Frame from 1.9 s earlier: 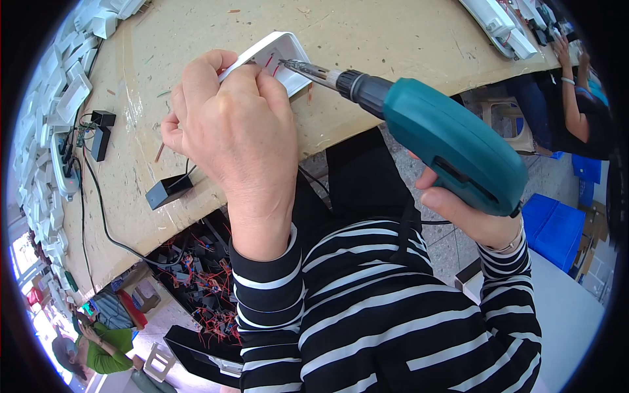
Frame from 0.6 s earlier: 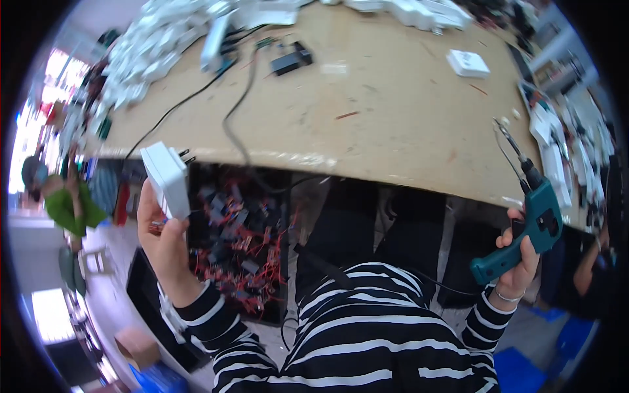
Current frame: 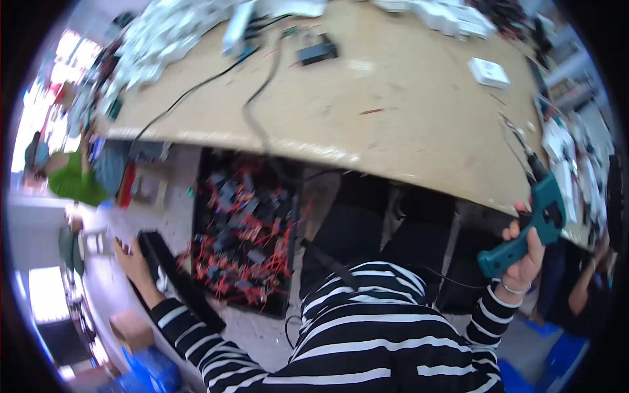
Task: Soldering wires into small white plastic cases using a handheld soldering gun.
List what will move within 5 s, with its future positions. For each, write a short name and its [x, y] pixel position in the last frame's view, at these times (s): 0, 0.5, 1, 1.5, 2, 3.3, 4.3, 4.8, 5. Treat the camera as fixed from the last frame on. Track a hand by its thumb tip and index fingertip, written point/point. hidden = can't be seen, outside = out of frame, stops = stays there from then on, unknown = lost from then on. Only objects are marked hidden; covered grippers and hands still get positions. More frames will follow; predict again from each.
teal soldering gun: [546, 206] [554, 232] [552, 233] [551, 232] [547, 225] [540, 204] [534, 196] [532, 195] [527, 186]
white plastic case: [488, 73] [501, 76] [481, 88] [448, 115] stops
black component with red wires: [329, 45] [329, 45] [329, 45] [329, 45] [308, 52] hidden [318, 91] [340, 105] [350, 112]
left hand: [133, 238]/[119, 237] [499, 81]/[501, 63] [458, 93]/[482, 64] [418, 132]/[437, 91] [298, 37]/[303, 29] [384, 110]/[384, 93] [295, 82]/[298, 65] [323, 35]/[332, 26] [418, 139]/[428, 134]
right hand: [531, 228]/[530, 196] [540, 247]/[540, 220] [540, 247]/[539, 220] [537, 251]/[538, 219] [533, 245]/[532, 213] [524, 231]/[520, 195] [520, 222]/[516, 189] [522, 218]/[513, 182] [517, 208]/[504, 173]

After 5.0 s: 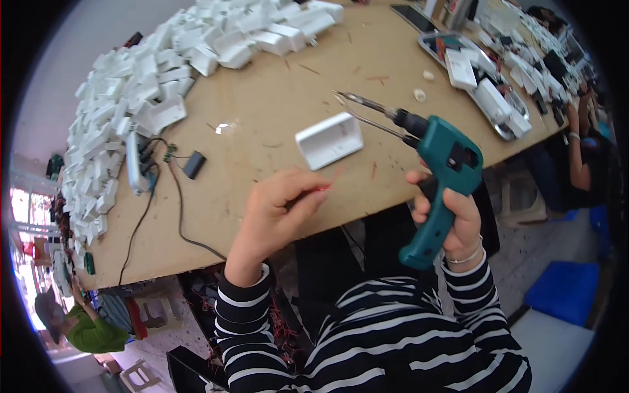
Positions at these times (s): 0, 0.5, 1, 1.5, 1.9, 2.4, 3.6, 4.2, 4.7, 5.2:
teal soldering gun: [450, 155] [411, 150] [403, 126] [423, 159] [488, 197] [460, 242] [458, 235] [455, 223] [453, 217] [451, 214]
white plastic case: [329, 140] [329, 140] [331, 140] [349, 163] [350, 162] [354, 157] stops
black component with red wires: [248, 197] [274, 202] [263, 194] [282, 205] [277, 210] [279, 207] stops
left hand: [309, 191]/[315, 181] [349, 200]/[351, 194] [331, 183]/[331, 174] [356, 200]/[356, 191] [347, 186]/[349, 180] [348, 168]/[347, 165] [349, 164]/[345, 163] stops
right hand: [447, 189]/[421, 156] [407, 178]/[382, 153] [399, 135]/[375, 125] [420, 173]/[396, 154] [465, 230]/[458, 186] [433, 280]/[441, 236] [432, 275]/[437, 233] [430, 263]/[435, 221] [430, 259]/[434, 218] [428, 255]/[434, 226]

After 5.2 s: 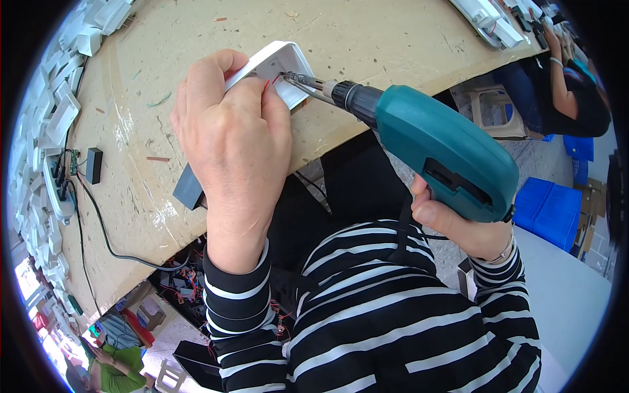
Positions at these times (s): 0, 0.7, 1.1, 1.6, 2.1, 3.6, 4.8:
teal soldering gun: [442, 149] [441, 150] [443, 151] [447, 153] [464, 161] [490, 174] [457, 154]
left hand: [265, 91]/[261, 87] [265, 91]/[259, 89] [263, 91]/[259, 87] [263, 91]/[258, 86] [262, 91]/[259, 86] [267, 109]/[264, 100] [252, 94]/[254, 92]
right hand: [412, 216]/[416, 168] [409, 223]/[414, 167] [415, 230]/[417, 150] [416, 228]/[421, 142] [425, 235]/[433, 144] [453, 235]/[454, 146] [421, 214]/[427, 187]

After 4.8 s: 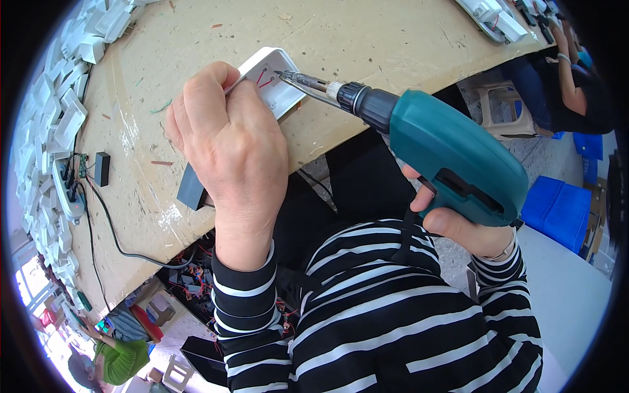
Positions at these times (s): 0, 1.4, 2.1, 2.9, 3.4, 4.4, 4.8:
teal soldering gun: [456, 155] [437, 144] [434, 151] [439, 153] [434, 152] [536, 143] [582, 153]
white plastic case: [267, 84] hidden [268, 81] [267, 82] [268, 82] [252, 94] [257, 89]
black component with red wires: [193, 188] hidden [193, 186] [192, 187] [193, 187] [181, 202] [170, 262]
right hand: [417, 217]/[424, 189] [410, 214]/[416, 130] [402, 216]/[412, 135] [404, 219]/[415, 137] [401, 218]/[412, 139] [507, 219]/[489, 127] [610, 167]/[581, 111]

